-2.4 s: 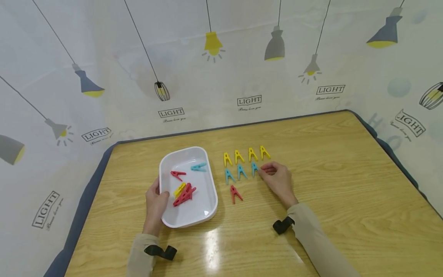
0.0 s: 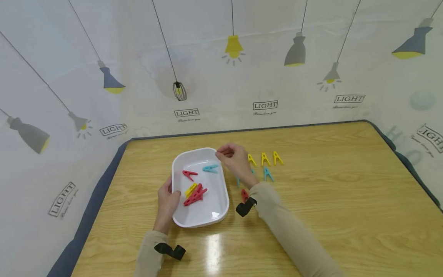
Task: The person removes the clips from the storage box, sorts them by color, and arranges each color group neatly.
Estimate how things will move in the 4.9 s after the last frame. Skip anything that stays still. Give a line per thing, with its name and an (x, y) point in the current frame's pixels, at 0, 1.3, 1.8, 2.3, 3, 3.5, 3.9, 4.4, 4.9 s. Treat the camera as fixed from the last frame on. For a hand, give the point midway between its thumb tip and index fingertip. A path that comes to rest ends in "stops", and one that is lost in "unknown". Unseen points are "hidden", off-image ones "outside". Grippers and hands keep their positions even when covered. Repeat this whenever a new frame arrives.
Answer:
red clothes clip: (189, 175) (189, 175) (189, 175) (188, 174) (186, 168) (184, 163) (185, 160) (199, 155) (219, 158)
right hand: (218, 152) (194, 157) (195, 167) (198, 171) (196, 167) (194, 163) (196, 159) (210, 155) (228, 160)

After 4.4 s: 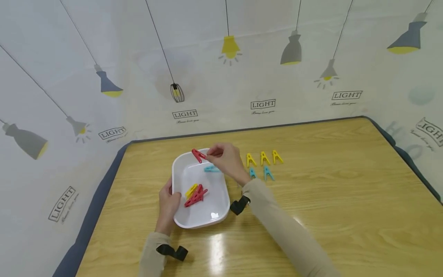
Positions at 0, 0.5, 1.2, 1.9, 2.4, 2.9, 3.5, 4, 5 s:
red clothes clip: (198, 155) (218, 158) (238, 163) (259, 185) (260, 189) stops
right hand: (209, 155) (227, 160) (246, 166) (266, 186) (266, 191) (265, 195) (269, 188) (262, 179) (226, 165)

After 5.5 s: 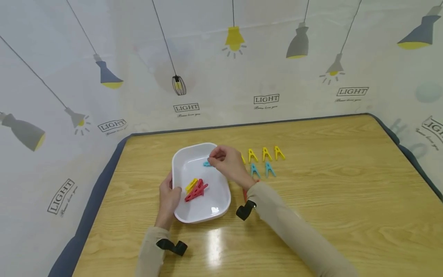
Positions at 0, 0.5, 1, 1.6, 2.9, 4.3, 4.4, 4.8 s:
yellow clothes clip: (191, 185) (191, 185) (191, 185) (188, 188) (184, 166) (222, 149) (225, 148) (241, 144)
right hand: (211, 158) (195, 149) (188, 159) (187, 188) (192, 159) (232, 149) (235, 149) (249, 146)

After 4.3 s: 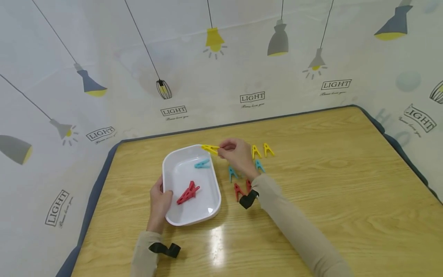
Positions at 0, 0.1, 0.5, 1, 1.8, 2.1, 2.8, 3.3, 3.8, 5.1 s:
yellow clothes clip: (210, 149) (214, 148) (229, 143) (248, 144) (271, 143) (279, 146) stops
right hand: (219, 149) (222, 149) (237, 145) (254, 146) (276, 146) (283, 148) (283, 150) (285, 146) (275, 139) (223, 129)

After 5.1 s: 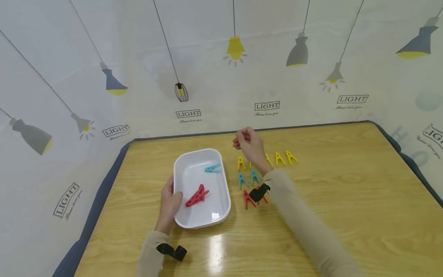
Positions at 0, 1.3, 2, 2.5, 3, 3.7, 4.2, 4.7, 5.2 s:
red clothes clip: (199, 195) (199, 195) (199, 192) (194, 181) (204, 173) (231, 163) (247, 166) (269, 177) (276, 190)
right hand: (237, 135) (196, 167) (201, 184) (201, 173) (210, 168) (237, 160) (252, 164) (275, 174) (282, 186)

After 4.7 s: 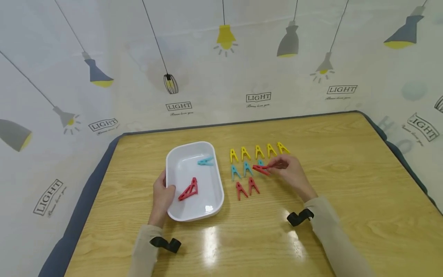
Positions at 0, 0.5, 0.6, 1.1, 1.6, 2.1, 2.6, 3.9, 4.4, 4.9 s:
red clothes clip: (261, 169) (268, 182) stops
right hand: (267, 166) (274, 178) (274, 178) (273, 183) (271, 184) (273, 175) (267, 158) (202, 153) (185, 158) (180, 172)

